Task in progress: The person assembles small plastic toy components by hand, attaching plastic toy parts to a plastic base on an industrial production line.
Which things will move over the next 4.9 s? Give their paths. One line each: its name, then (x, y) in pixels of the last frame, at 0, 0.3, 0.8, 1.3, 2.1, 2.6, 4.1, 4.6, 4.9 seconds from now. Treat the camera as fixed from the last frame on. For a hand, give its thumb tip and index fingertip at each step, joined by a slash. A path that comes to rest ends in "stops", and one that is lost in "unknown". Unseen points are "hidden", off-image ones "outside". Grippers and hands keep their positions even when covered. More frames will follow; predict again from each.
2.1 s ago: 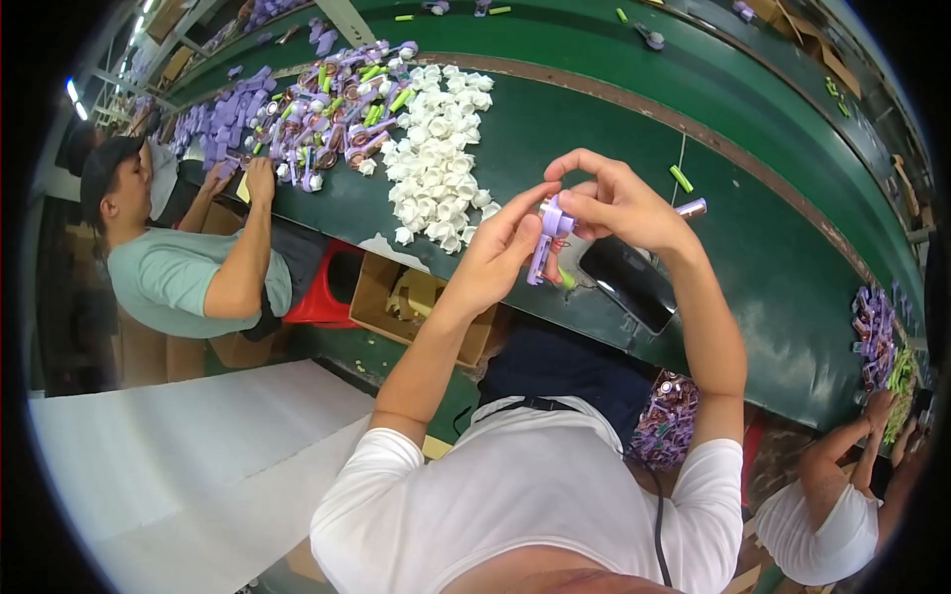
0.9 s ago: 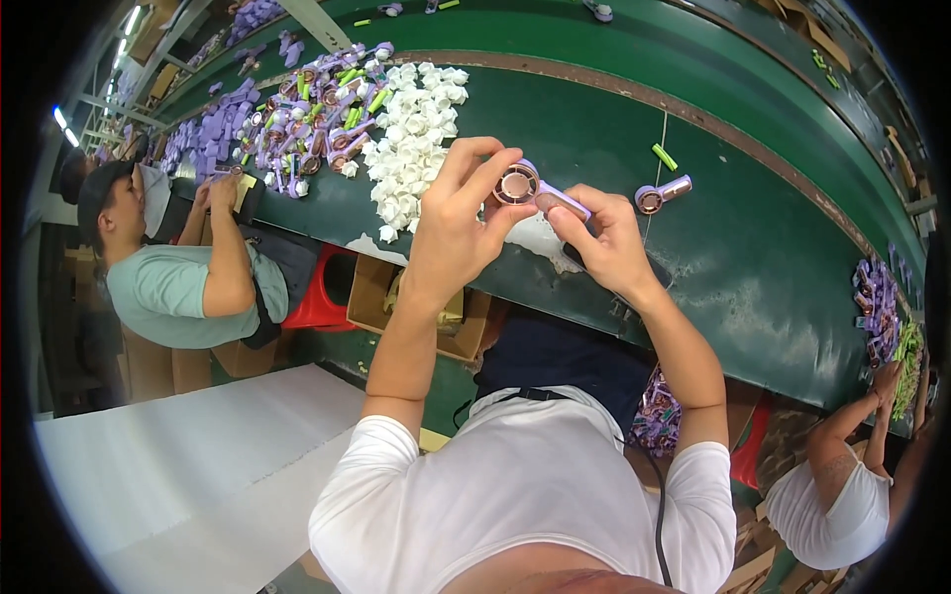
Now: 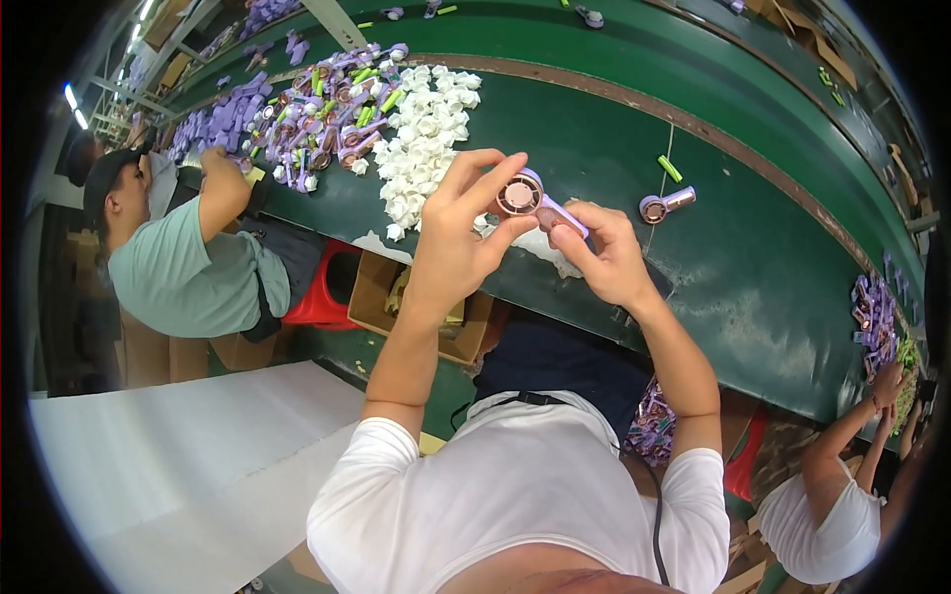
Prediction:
purple toy fan with green battery: (538, 202) (525, 208) (519, 208) (417, 189) (476, 214) (493, 205) (566, 16) stops
purple toy fan with green battery: (666, 205) (666, 205) (666, 205) (666, 205) (666, 205) (666, 205) (681, 203) (602, 168) (587, 153)
white plastic flower cap: hidden hidden hidden hidden (532, 182) (506, 205) hidden hidden hidden
left hand: (533, 215)/(527, 161) (512, 200)/(506, 168) (514, 198)/(499, 166) (386, 166)/(412, 149) (493, 231)/(486, 164) (519, 227)/(512, 161) (650, 220)/(654, 199) (600, 175)/(599, 157) (570, 150)/(582, 147)
right hand: (553, 234)/(549, 233) (532, 243)/(536, 232) (530, 238)/(536, 233) (494, 259)/(494, 234) (527, 209)/(532, 184) (525, 224)/(516, 194) (681, 154)/(689, 138) (478, 222)/(485, 207) (492, 198)/(492, 189)

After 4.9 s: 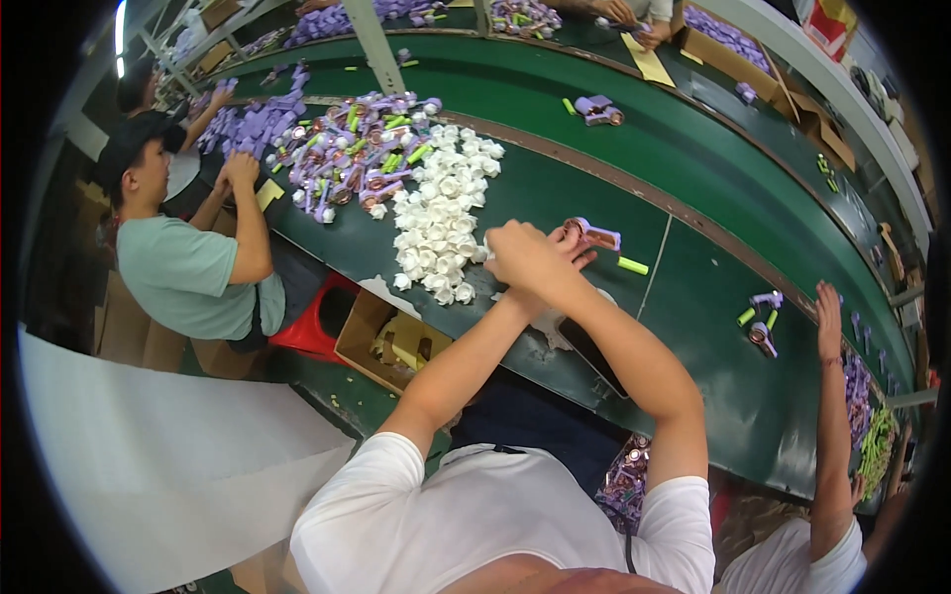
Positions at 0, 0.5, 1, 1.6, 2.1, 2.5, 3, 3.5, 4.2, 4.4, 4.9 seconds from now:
purple toy fan with green battery: (591, 235) (606, 295) (565, 248) (599, 258) (638, 261) (677, 280) (655, 217) (647, 117) stops
purple toy fan with green battery: (767, 300) (767, 300) (767, 300) (767, 300) (767, 300) (767, 300) (767, 300) (760, 307) (649, 247) (625, 255) (483, 289)
purple toy fan with green battery: (762, 339) (762, 339) (762, 339) (762, 339) (762, 339) (762, 339) (762, 339) (770, 351) (700, 308) (668, 290) (668, 290)
white plastic flower cap: (487, 245) (539, 241) (635, 256) (596, 248) (607, 253) (612, 274) (648, 203) hidden hidden hidden hidden
left hand: (576, 230)/(587, 227) (603, 249)/(611, 254) (557, 228)/(573, 236) (571, 229)/(590, 245) (602, 253)/(607, 250) (613, 287)/(608, 247) (605, 255)/(581, 218) (609, 300)/(607, 281) (636, 256)/(633, 222) (616, 284)/(618, 243) (486, 297)/(486, 278)
right hand: (498, 264)/(500, 255) (546, 248)/(540, 232) (634, 265)/(641, 250) (592, 263)/(600, 241) (606, 271)/(619, 252) (614, 287)/(629, 244) (661, 226)/(658, 216) (741, 304)/(749, 300) (636, 251)/(641, 225) (647, 227)/(611, 223) (526, 270)/(521, 240)

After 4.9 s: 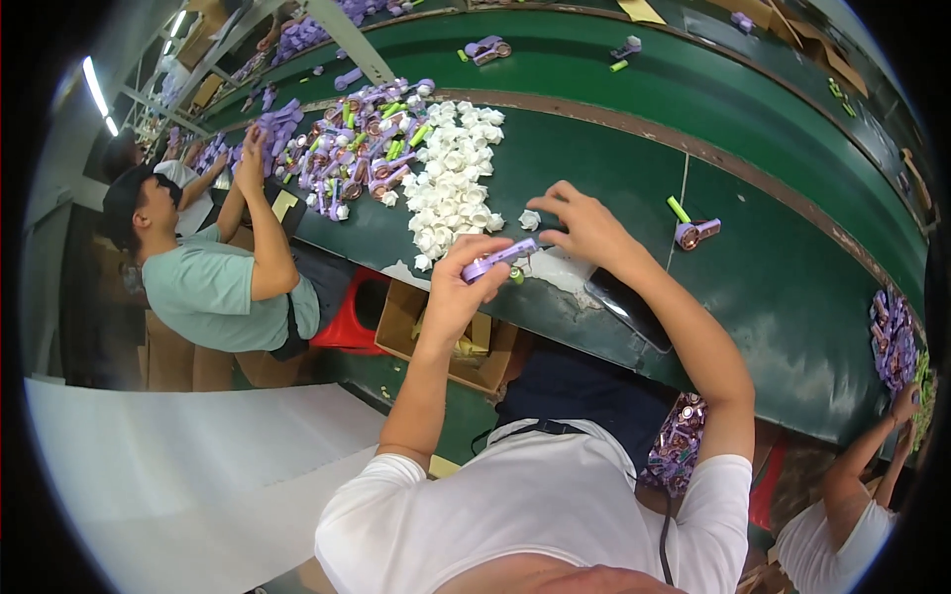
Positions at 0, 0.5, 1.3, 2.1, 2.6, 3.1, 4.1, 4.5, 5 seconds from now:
purple toy fan with green battery: (498, 258) (452, 280) (526, 235) (558, 228) (568, 225) (611, 120) (539, 25) stops
purple toy fan with green battery: (695, 232) (695, 232) (695, 232) (695, 232) (695, 232) (695, 232) (547, 176) (407, 211) (473, 238)
white plastic flower cap: (529, 220) (561, 225) (551, 233) (587, 247) (605, 226) (630, 113) hidden hidden hidden
white plastic flower cap: hidden hidden hidden hidden hidden hidden hidden (498, 220) (540, 200)
left hand: (505, 267)/(503, 247) (467, 240)/(475, 233) (565, 256)/(553, 207) (592, 263)/(575, 223) (605, 242)/(605, 213) (612, 236)/(594, 199) (573, 178)/(552, 158) (403, 208)/(419, 192) (459, 222)/(484, 215)
right hand: (546, 234)/(537, 204) (551, 218)/(571, 207) (557, 249)/(557, 222) (593, 264)/(595, 214) (616, 218)/(608, 203) (669, 125)/(686, 121) (600, 242)/(595, 202) (521, 225)/(512, 199) (546, 211)/(544, 196)

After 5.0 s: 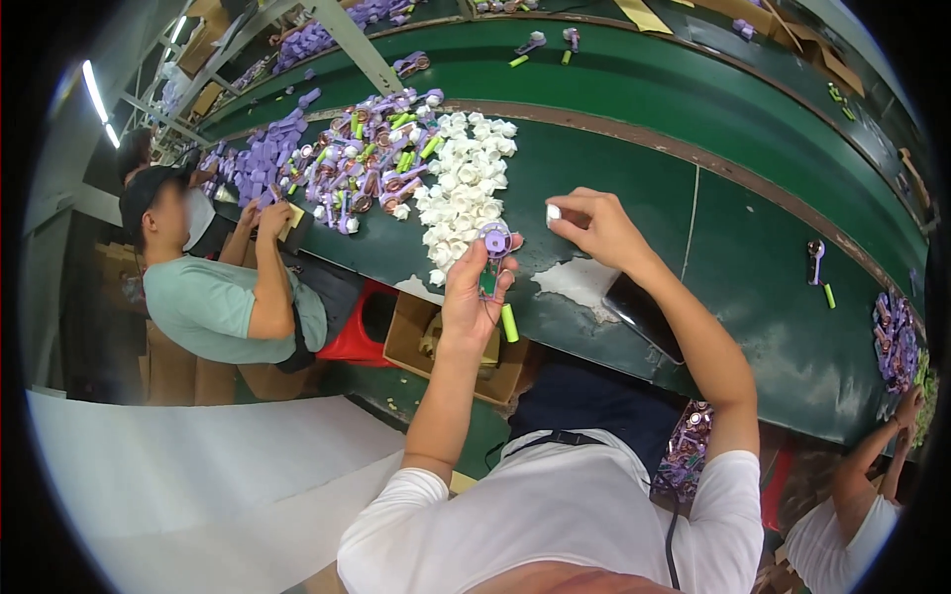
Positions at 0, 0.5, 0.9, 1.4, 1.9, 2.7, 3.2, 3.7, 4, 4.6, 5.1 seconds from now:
purple toy fan with green battery: (492, 255) (575, 232) (604, 237) (535, 284) (520, 281) (690, 148) (639, 43) stops
purple toy fan with green battery: (816, 260) (816, 260) (816, 260) (816, 260) (816, 260) (816, 260) (784, 266) (676, 216) (614, 189) (545, 289) (542, 267)
white plastic flower cap: (553, 214) (589, 231) (611, 234) (647, 250) (632, 257) (687, 141) hidden hidden hidden hidden hidden
white plastic flower cap: hidden hidden hidden hidden hidden hidden hidden hidden hidden (508, 231) (571, 232)
left hand: (474, 238)/(498, 230) (581, 248)/(567, 213) (609, 262)/(596, 220) (660, 264)/(634, 229) (649, 264)/(623, 240) (641, 269)/(600, 217) (686, 294)/(680, 265) (682, 208)/(663, 194) (619, 177)/(616, 156) (528, 274)/(565, 263) (517, 244)/(552, 238)
right hand: (559, 225)/(556, 210) (591, 251)/(596, 218) (618, 255)/(618, 234) (659, 261)/(660, 236) (644, 270)/(648, 243) (720, 167)/(722, 163) (774, 265)/(778, 245) (673, 234)/(678, 194) (666, 213)/(675, 173) (525, 239)/(531, 232) (567, 239)/(570, 218)

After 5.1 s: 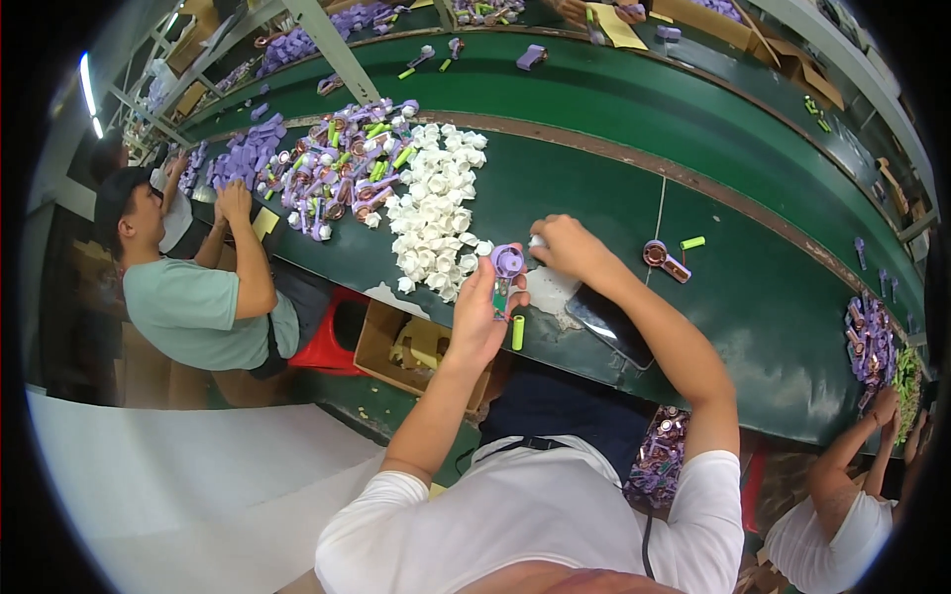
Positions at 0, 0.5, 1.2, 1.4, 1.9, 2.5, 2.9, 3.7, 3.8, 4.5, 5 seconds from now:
purple toy fan with green battery: (504, 275) (555, 243) (583, 272) (588, 228) hidden hidden hidden hidden hidden hidden hidden
purple toy fan with green battery: (664, 260) (664, 260) (664, 260) (664, 260) (664, 260) (678, 268) (654, 214) (706, 262) (704, 269) (653, 198) (641, 62)
white plastic flower cap: (536, 242) (564, 244) (596, 274) (602, 221) hidden hidden hidden hidden hidden hidden hidden
white plastic flower cap: (484, 248) (484, 248) (484, 248) (484, 248) (483, 252) (710, 258) (722, 259) (647, 237) (641, 238) (640, 186) hidden
left hand: (482, 254)/(517, 248) (529, 237)/(544, 234) (596, 281)/(589, 255) (589, 249)/(572, 227) (568, 313)/(565, 294) (671, 250)/(645, 235) (641, 192)/(632, 174) (632, 233)/(638, 212) (635, 239)/(634, 217) (578, 258)/(552, 226) (601, 275)/(592, 248)
right hand: (532, 249)/(536, 228) (559, 264)/(569, 233) (598, 278)/(596, 245) (615, 215)/(610, 207) (499, 265)/(482, 242) (703, 265)/(710, 252) (714, 268)/(719, 248) (639, 250)/(652, 225) (639, 255)/(649, 228) (662, 194)/(647, 197) (770, 277)/(784, 271)

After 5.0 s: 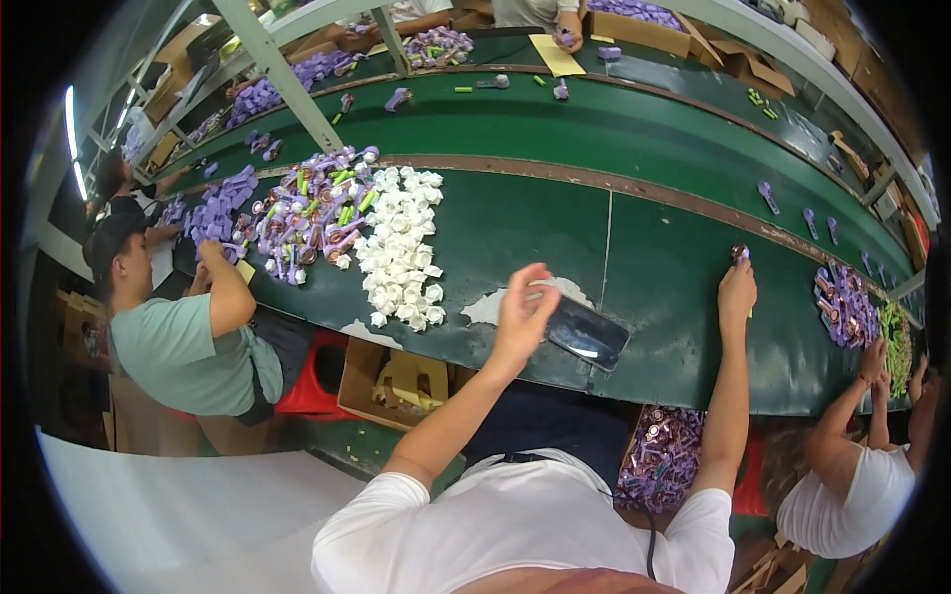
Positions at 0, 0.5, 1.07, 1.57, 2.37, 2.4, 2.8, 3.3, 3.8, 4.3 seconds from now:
purple toy fan with green battery: (741, 258) (474, 272) (460, 323) (508, 287) (520, 275) (517, 277) (501, 277) (506, 289) (518, 82) (518, 82)
purple toy fan with green battery: hidden hidden hidden (645, 203) (645, 203) (645, 203) (645, 203) (645, 203) (656, 202) (462, 279)
white plastic flower cap: hidden hidden (475, 256) (518, 280) (550, 287) (551, 288) (554, 289) (558, 306) hidden hidden
left hand: (555, 288)/(545, 265) (478, 266)/(467, 241) (449, 308)/(466, 298) (495, 280)/(515, 275) (545, 300)/(536, 266) (546, 301)/(537, 267) (558, 306)/(548, 271) (563, 316)/(549, 284) (523, 292)/(479, 258) (482, 274)/(479, 258)
right hand: (728, 266)/(741, 257) (537, 267)/(534, 248) (474, 265)/(481, 253) (520, 296)/(517, 271) (543, 303)/(555, 286) (545, 302)/(557, 284) (555, 303)/(559, 283) (560, 312)/(552, 280) (662, 211)/(680, 201) (515, 319)/(504, 298)

